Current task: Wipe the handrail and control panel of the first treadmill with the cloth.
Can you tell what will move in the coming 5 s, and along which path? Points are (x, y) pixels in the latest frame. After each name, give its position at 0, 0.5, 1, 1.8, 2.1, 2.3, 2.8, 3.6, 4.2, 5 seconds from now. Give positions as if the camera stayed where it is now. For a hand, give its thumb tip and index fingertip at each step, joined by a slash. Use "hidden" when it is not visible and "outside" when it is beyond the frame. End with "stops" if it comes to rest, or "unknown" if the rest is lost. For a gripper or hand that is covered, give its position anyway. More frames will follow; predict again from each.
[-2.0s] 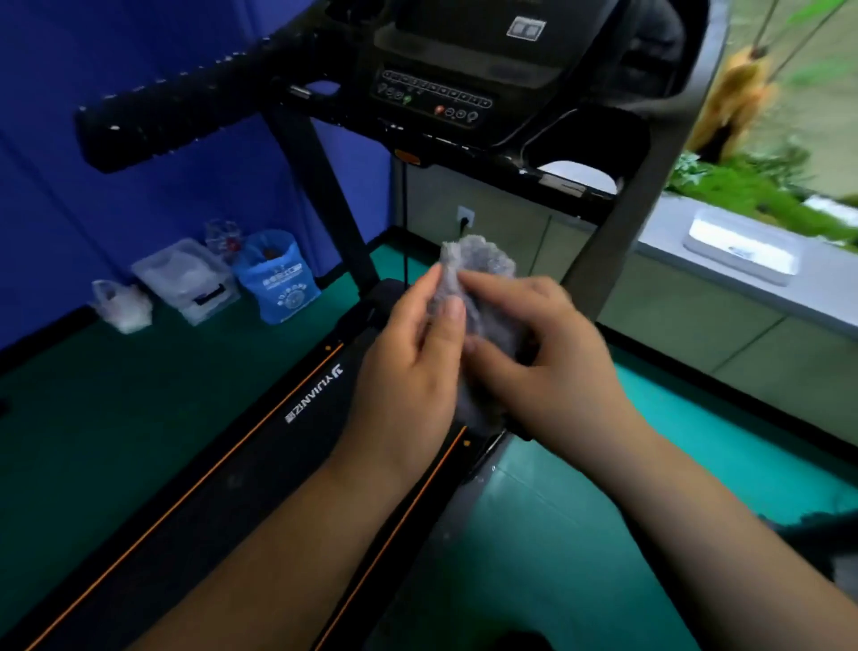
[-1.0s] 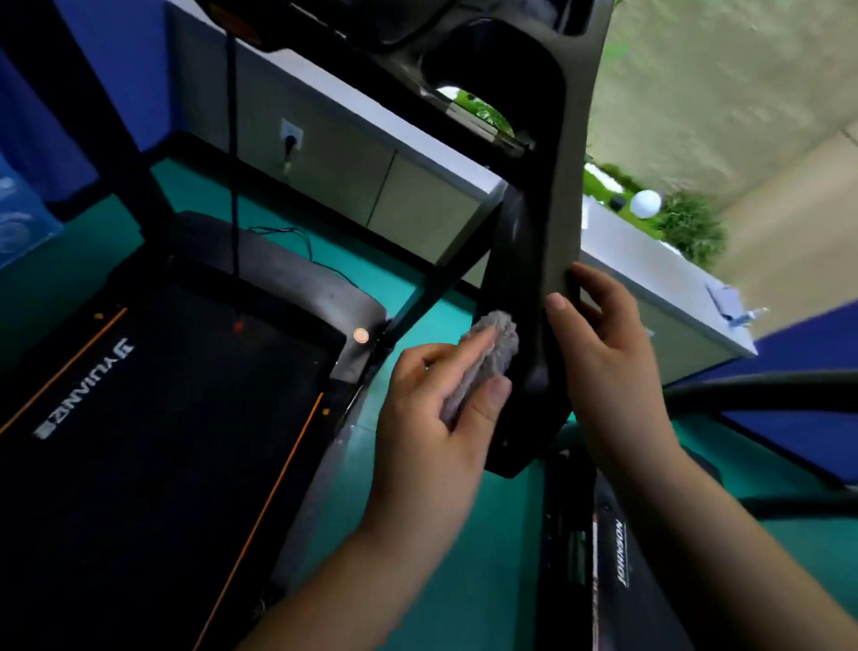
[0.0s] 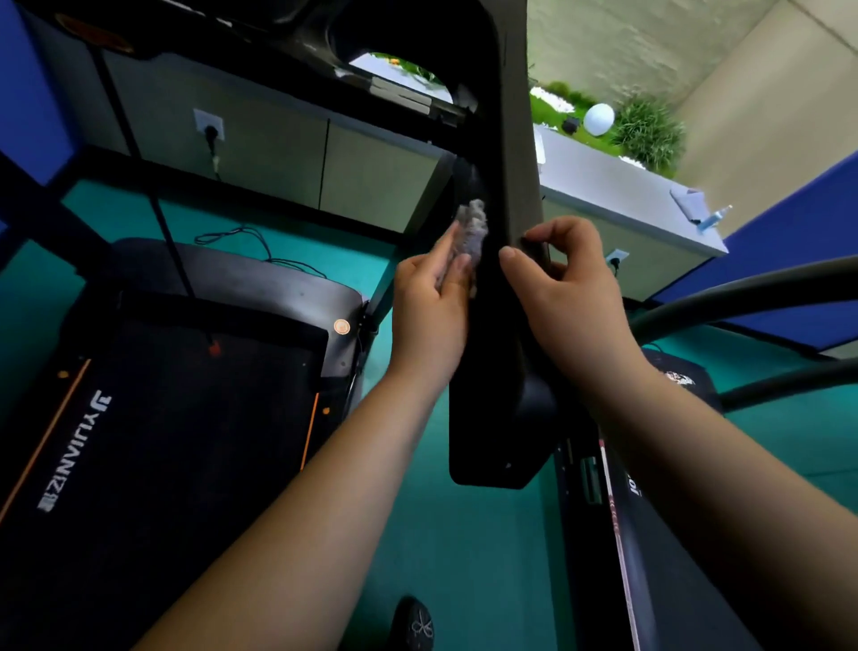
gray cloth: (468, 238) (456, 217) (471, 144) (437, 281) (472, 327) (437, 404) (455, 501) (453, 393) (417, 290) (352, 75)
left hand: (461, 259)/(458, 223) (449, 221)/(450, 196) (456, 150)/(461, 129) (438, 250)/(450, 253) (458, 332)/(465, 292) (417, 390)/(426, 344) (456, 500)/(401, 471) (457, 354)/(461, 338) (398, 251)/(396, 228) (337, 111)/(347, 45)
right hand: (503, 245)/(525, 232) (501, 250)/(525, 236) (500, 249)/(525, 234) (501, 247)/(525, 235) (501, 244)/(528, 241) (507, 248)/(530, 237) (514, 257)/(532, 234) (511, 264)/(531, 239) (510, 225)/(534, 191) (486, 145)/(516, 117)

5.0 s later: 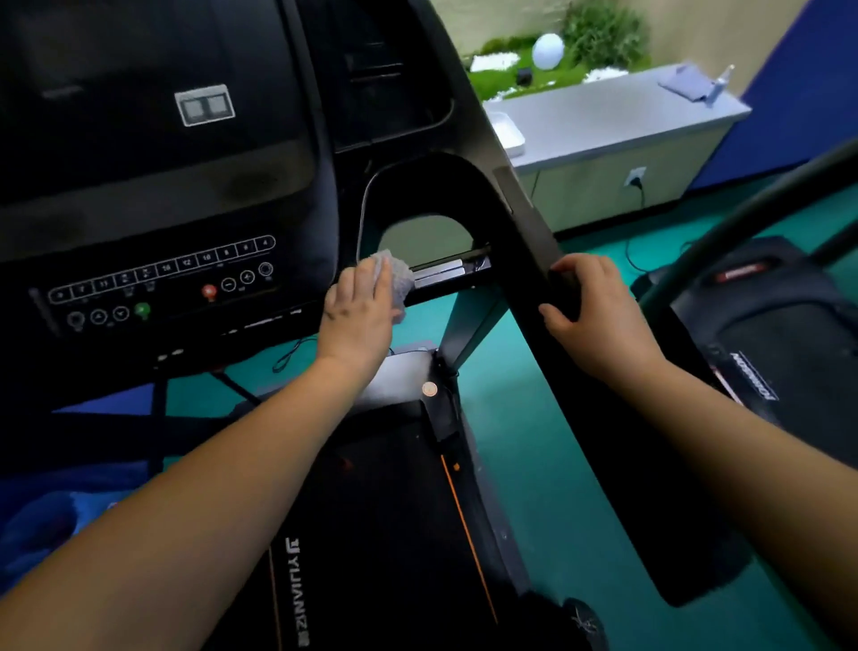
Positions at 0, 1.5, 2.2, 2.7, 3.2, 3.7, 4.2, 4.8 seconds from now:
gray cloth: (393, 279) (488, 256) (395, 302) (463, 342) (454, 298) (440, 303) (351, 334) (331, 293)
left hand: (396, 312)/(378, 260) (474, 286)/(471, 250) (408, 278)/(400, 253) (368, 284)/(369, 252) (330, 277)/(339, 246) (272, 287)/(277, 243) (247, 308)/(248, 261) (137, 287)/(112, 234)
right hand: (544, 308)/(554, 269) (540, 304)/(565, 258) (549, 298)/(548, 262) (477, 339)/(472, 337) (460, 293)/(459, 291) (437, 302)/(458, 293) (349, 330)/(356, 333) (339, 326)/(327, 306)

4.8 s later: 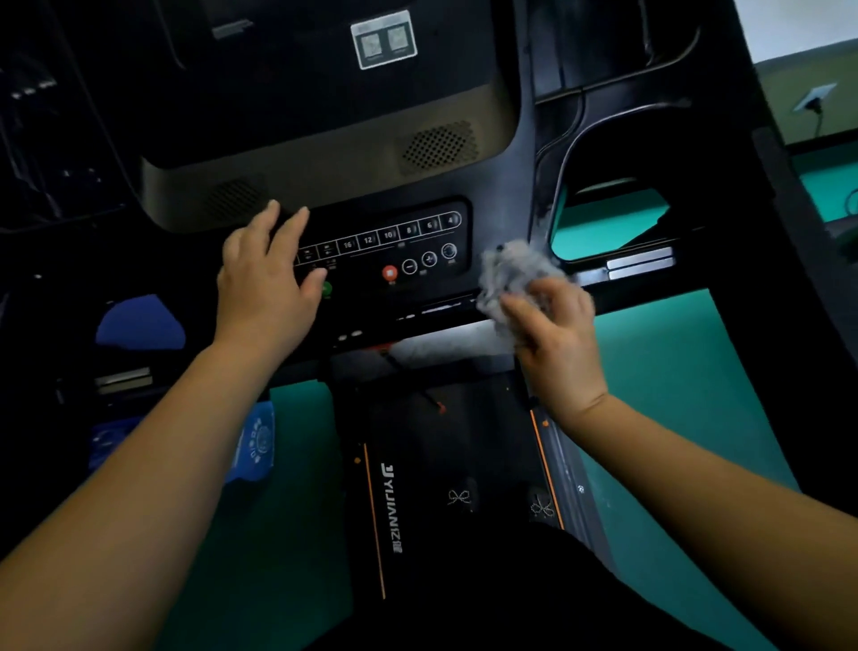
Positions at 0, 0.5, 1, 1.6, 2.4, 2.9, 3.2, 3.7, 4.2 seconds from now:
gray cloth: (513, 282) (390, 320) (384, 323) (567, 245) (593, 50) (643, 36) (562, 75) (715, 37) (696, 133)
left hand: (320, 267)/(295, 208) (317, 264)/(295, 203) (318, 262)/(296, 204) (450, 133)/(419, 97) (454, 123)/(423, 84) (453, 125)/(422, 84) (453, 124)/(422, 85) (455, 125)/(422, 86) (452, 135)/(429, 96)
right hand: (521, 321)/(507, 295) (412, 352)/(396, 329) (408, 352)/(389, 330) (594, 272)/(574, 247) (611, 54)/(615, 62) (661, 70)/(639, 63) (557, 130)/(546, 94) (695, 96)/(692, 60) (685, 192)/(681, 144)

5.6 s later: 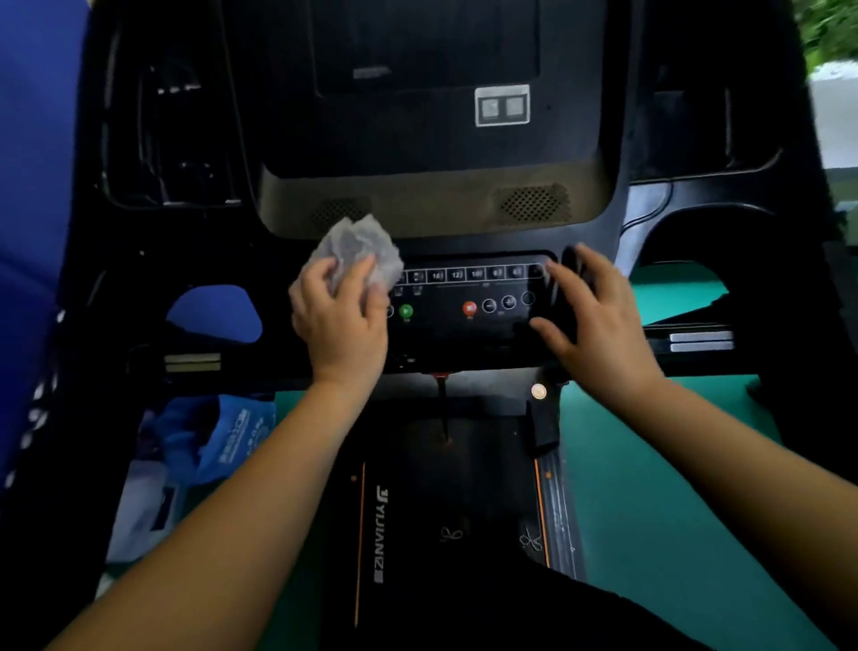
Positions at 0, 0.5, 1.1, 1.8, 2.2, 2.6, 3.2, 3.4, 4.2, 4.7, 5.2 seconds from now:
gray cloth: (357, 252) (426, 309) (370, 333) (332, 310) (537, 304) (363, 282) (342, 277) (172, 320) (214, 336) (169, 311) (60, 300)
left hand: (378, 283)/(367, 260) (459, 333)/(436, 301) (399, 327)/(356, 324) (364, 321)/(332, 301) (567, 338)/(548, 297) (404, 302)/(370, 273) (346, 312)/(337, 276) (198, 340)/(177, 326) (212, 342)/(230, 328) (146, 306)/(168, 307) (85, 320)/(32, 283)
right hand: (537, 318)/(554, 265) (518, 290)/(530, 234) (518, 292)/(529, 235) (553, 269)/(539, 231) (574, 265)/(547, 230) (577, 265)/(547, 233) (530, 276)/(503, 238) (430, 275)/(403, 237) (344, 242)/(342, 212) (344, 243)/(342, 212) (328, 233)/(340, 214)

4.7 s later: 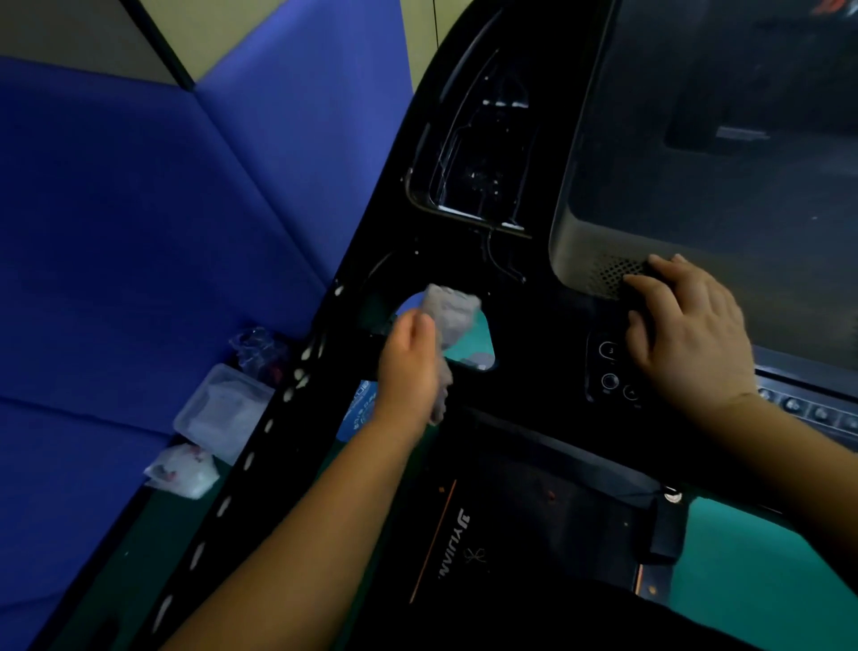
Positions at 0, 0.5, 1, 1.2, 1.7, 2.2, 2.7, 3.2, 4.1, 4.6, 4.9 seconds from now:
gray cloth: (446, 326) (346, 275) (358, 250) (341, 295) (284, 411) (220, 536) (151, 643) (369, 587) (229, 592) (246, 533) (326, 501)
left hand: (428, 313)/(448, 322) (358, 299)/(330, 253) (374, 271)/(344, 227) (351, 320)/(320, 270) (290, 434)/(253, 386) (219, 562)/(180, 507) outside/(116, 618) (355, 604)/(355, 572) (140, 650)/(159, 608) outside/(151, 585) outside/(155, 577)
right hand: (637, 313)/(640, 276) (624, 297)/(636, 277) (620, 297)/(638, 276) (618, 297)/(636, 276) (489, 408)/(467, 360) (479, 403)/(460, 357) (481, 403)/(462, 356) (372, 567)/(334, 599) (216, 628)/(245, 574) (236, 563)/(264, 517) (335, 503)/(327, 498)

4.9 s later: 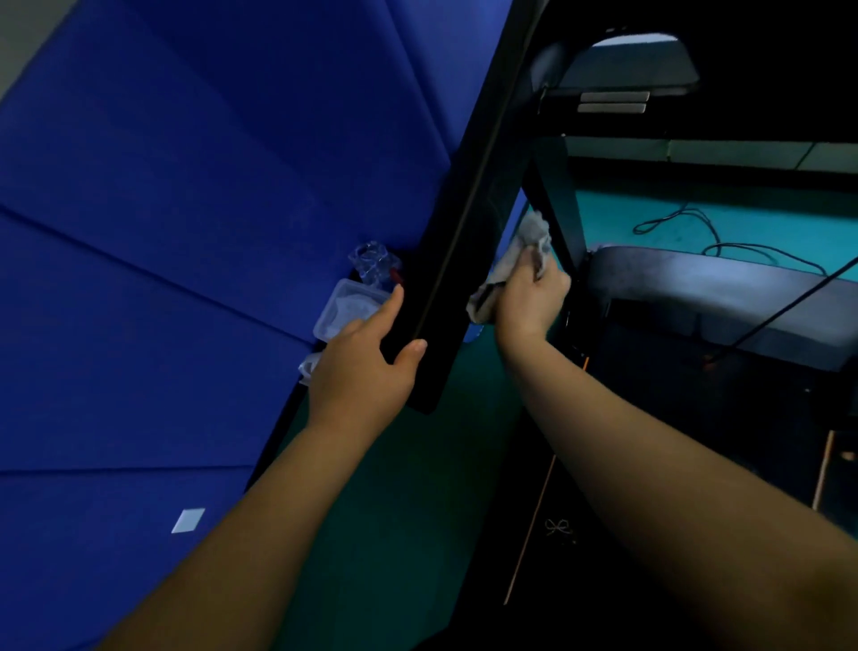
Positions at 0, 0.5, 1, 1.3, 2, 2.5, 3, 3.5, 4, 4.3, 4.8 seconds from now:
gray cloth: (516, 258) (550, 221) (534, 248) (516, 228) (473, 421) (580, 285) (576, 168) (574, 137) (609, 79) (705, 77) outside
left hand: (420, 333)/(396, 276) (421, 335)/(398, 279) (417, 334)/(395, 278) (418, 332)/(396, 276) (420, 333)/(397, 279) (552, 253)/(566, 245) (560, 163)/(559, 168) (570, 134)/(574, 142) (593, 67)/(581, 69) (699, 71)/(684, 84) outside
right hand: (529, 253)/(514, 260) (554, 213)/(539, 231) (533, 234)/(525, 258) (513, 209)/(492, 225) (455, 389)/(452, 416) (582, 256)/(556, 269) (783, 25)/outside outside outside outside outside

